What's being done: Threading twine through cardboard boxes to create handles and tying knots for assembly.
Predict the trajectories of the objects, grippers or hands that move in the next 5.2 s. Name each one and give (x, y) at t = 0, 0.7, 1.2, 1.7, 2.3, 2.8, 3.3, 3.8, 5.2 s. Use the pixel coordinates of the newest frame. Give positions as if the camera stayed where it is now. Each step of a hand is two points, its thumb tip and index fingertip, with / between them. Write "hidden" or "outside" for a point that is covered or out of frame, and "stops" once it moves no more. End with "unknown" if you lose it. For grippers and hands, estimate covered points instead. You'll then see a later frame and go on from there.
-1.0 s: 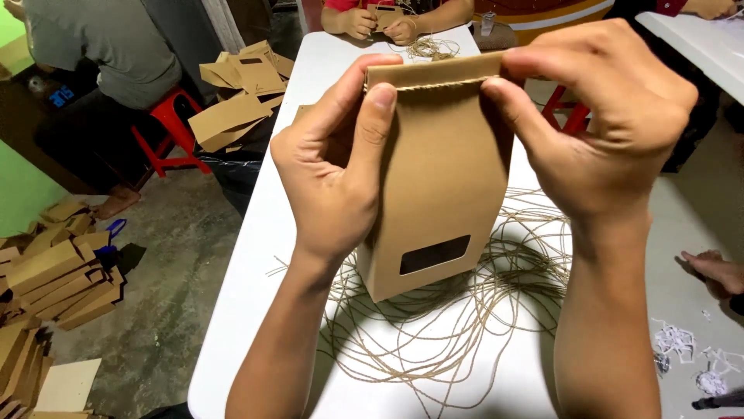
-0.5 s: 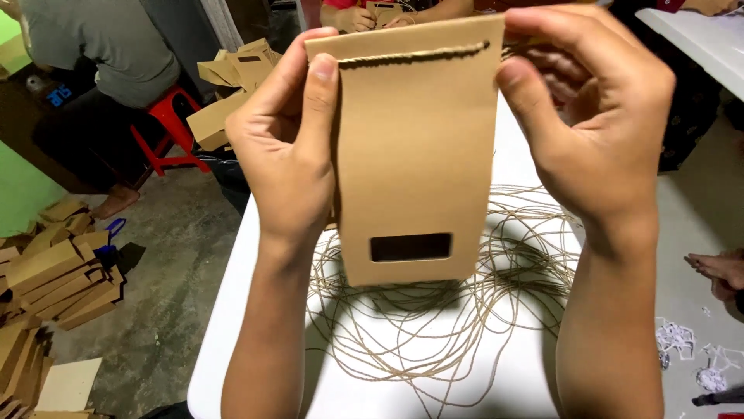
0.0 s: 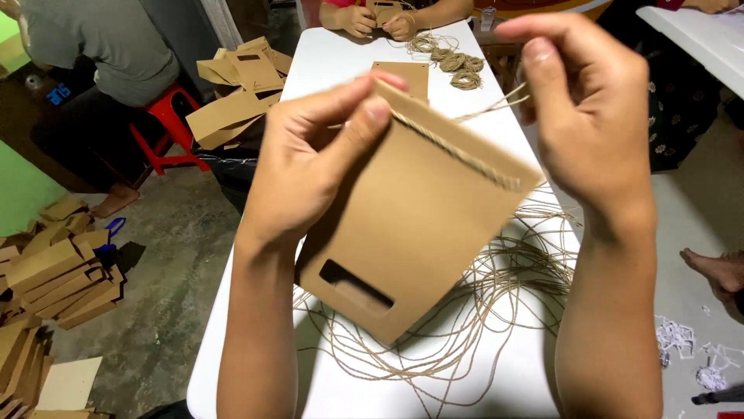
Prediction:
brown cardboard box with window: (409, 212) (520, 359) (393, 197) (367, 192) (379, 192) (362, 181) (377, 184) (390, 192) (370, 178)
twine handle strand: (477, 166) (527, 222) (449, 110) (413, 109) (423, 108) (404, 106) (398, 88) (409, 95) (398, 84)
left hand: (382, 107)/(406, 99) (566, 296)/(600, 292) (346, 80)/(354, 60) (325, 80)/(334, 66) (335, 78)/(350, 65) (318, 75)/(337, 64) (331, 73)/(347, 52) (365, 84)/(381, 66) (322, 67)/(338, 56)
right hand: (533, 38)/(502, 37) (459, 73)/(471, 65) (494, 65)/(502, 44) (454, 145)/(458, 136) (449, 123)/(444, 113) (428, 98)/(446, 100) (430, 76)/(431, 75) (428, 91)/(430, 87) (422, 90)/(431, 97)

